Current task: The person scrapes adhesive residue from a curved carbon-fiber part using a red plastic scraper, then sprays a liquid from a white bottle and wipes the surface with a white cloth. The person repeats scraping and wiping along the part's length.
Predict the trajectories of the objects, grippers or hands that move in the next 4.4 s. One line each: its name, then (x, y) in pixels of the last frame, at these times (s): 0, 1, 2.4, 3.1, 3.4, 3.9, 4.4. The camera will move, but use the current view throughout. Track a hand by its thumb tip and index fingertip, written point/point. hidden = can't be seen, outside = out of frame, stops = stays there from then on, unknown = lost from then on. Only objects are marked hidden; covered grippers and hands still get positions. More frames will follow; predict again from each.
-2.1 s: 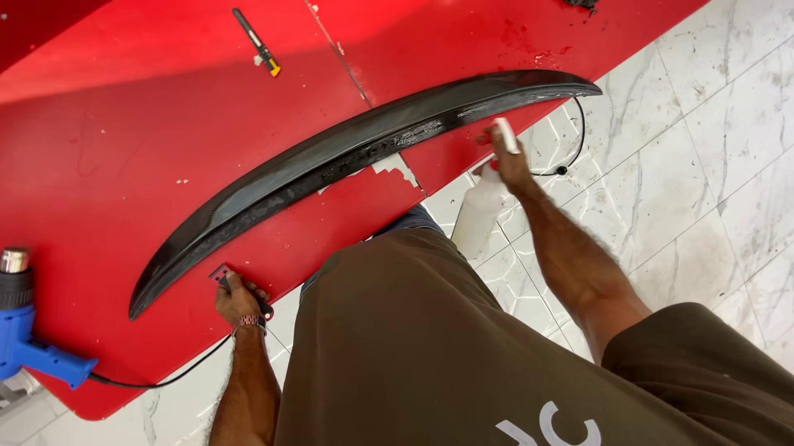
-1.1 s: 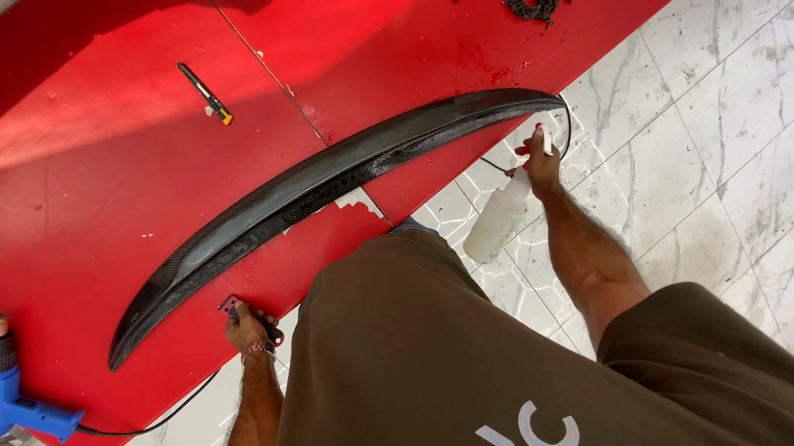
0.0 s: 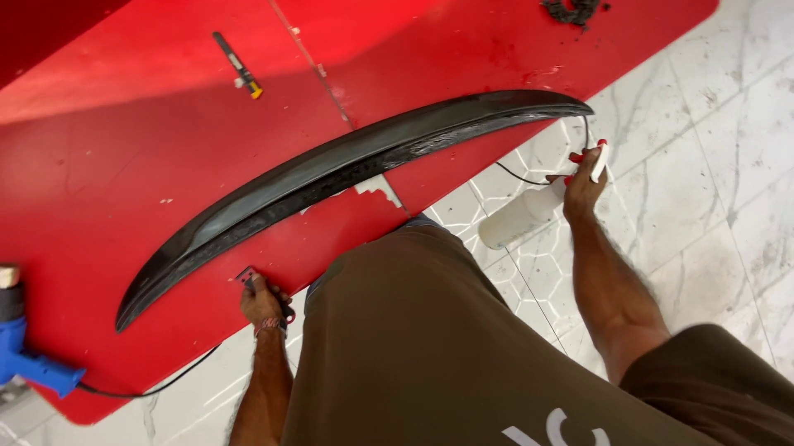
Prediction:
white spray bottle: (524, 213) (380, 246) (373, 254) (297, 78) (305, 70) (323, 59) (323, 59)
red scraper with black handle: (249, 279) (236, 288) (237, 286) (228, 292) (226, 293) (230, 281) (220, 260)
left hand: (257, 275)/(263, 281) (244, 288)/(252, 294) (242, 286)/(252, 291) (234, 291)/(244, 299) (232, 292)/(243, 300) (234, 286)/(246, 283) (222, 268)/(227, 268)
right hand: (596, 147)/(579, 149) (274, 259)/(284, 242) (292, 209)/(307, 190) outside (272, 27)/outside (320, 141)/(332, 113) (236, 268)/(202, 212)

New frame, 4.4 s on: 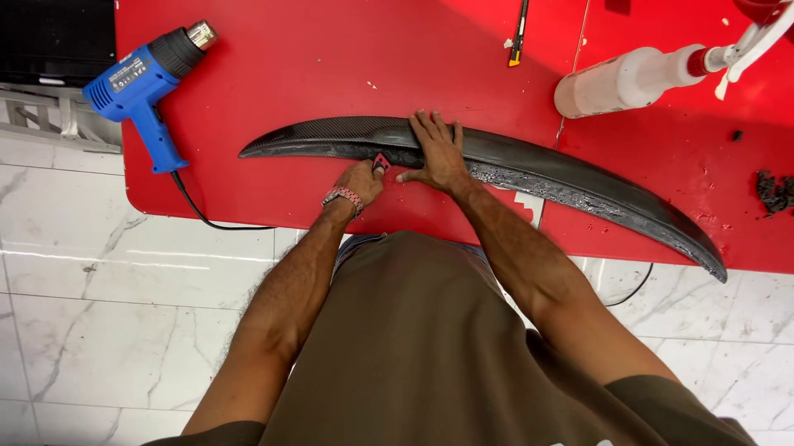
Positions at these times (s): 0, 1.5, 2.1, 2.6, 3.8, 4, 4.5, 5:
red scraper with black handle: (381, 165) (384, 154) (387, 166) (391, 166) (388, 160) (390, 161) (387, 158) (402, 169)
left hand: (383, 172)/(375, 174) (390, 163)/(375, 172) (395, 169)/(385, 185) (397, 167)/(398, 187) (395, 158)/(397, 177) (394, 159)/(397, 180) (395, 155)/(396, 178) (414, 171)/(404, 186)
right hand: (395, 182)/(409, 116) (386, 164)/(395, 110) (393, 171)/(395, 111) (398, 168)/(395, 114) (396, 165)/(396, 119) (397, 169)/(395, 116) (395, 163)/(396, 118) (407, 185)/(395, 118)

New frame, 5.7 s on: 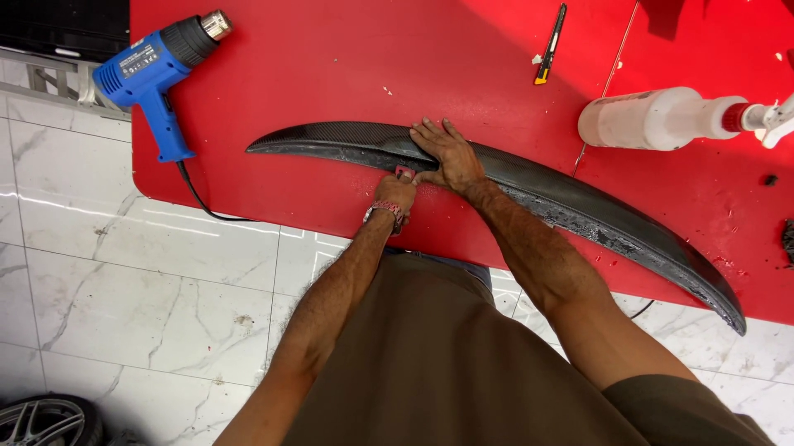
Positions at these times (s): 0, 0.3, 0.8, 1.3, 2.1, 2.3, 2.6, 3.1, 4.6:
left hand: (413, 175)/(410, 193) (429, 182)/(419, 201) (419, 176)/(417, 195) (413, 176)/(411, 194) (418, 171)/(413, 190) (415, 169)/(414, 188) (412, 169)/(415, 188) (397, 160)/(407, 176) (420, 180)/(418, 195)

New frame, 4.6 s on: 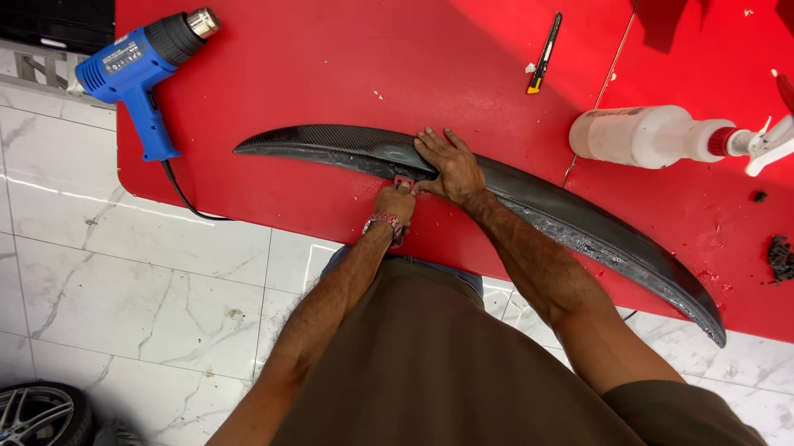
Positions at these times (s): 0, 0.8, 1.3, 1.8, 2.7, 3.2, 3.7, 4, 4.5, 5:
red scraper with black handle: (403, 183) (406, 184) (413, 184) (410, 181) (411, 183) (405, 177) (419, 185) (413, 177) (419, 181) (410, 190)
left hand: (411, 187)/(408, 201) (418, 189)/(410, 207) (427, 188)/(419, 202) (422, 183)/(419, 200) (432, 187)/(422, 206) (414, 177)/(413, 195) (430, 191)/(421, 201) (424, 178)/(420, 197) (434, 183)/(422, 194) (413, 188)/(417, 207)
right hand: (409, 190)/(411, 140) (410, 198)/(410, 142) (416, 197)/(411, 141) (416, 187)/(414, 144) (414, 191)/(415, 140) (413, 189)/(416, 141) (423, 203)/(415, 143) (419, 188)/(417, 141) (422, 197)/(416, 140) (429, 209)/(416, 142)

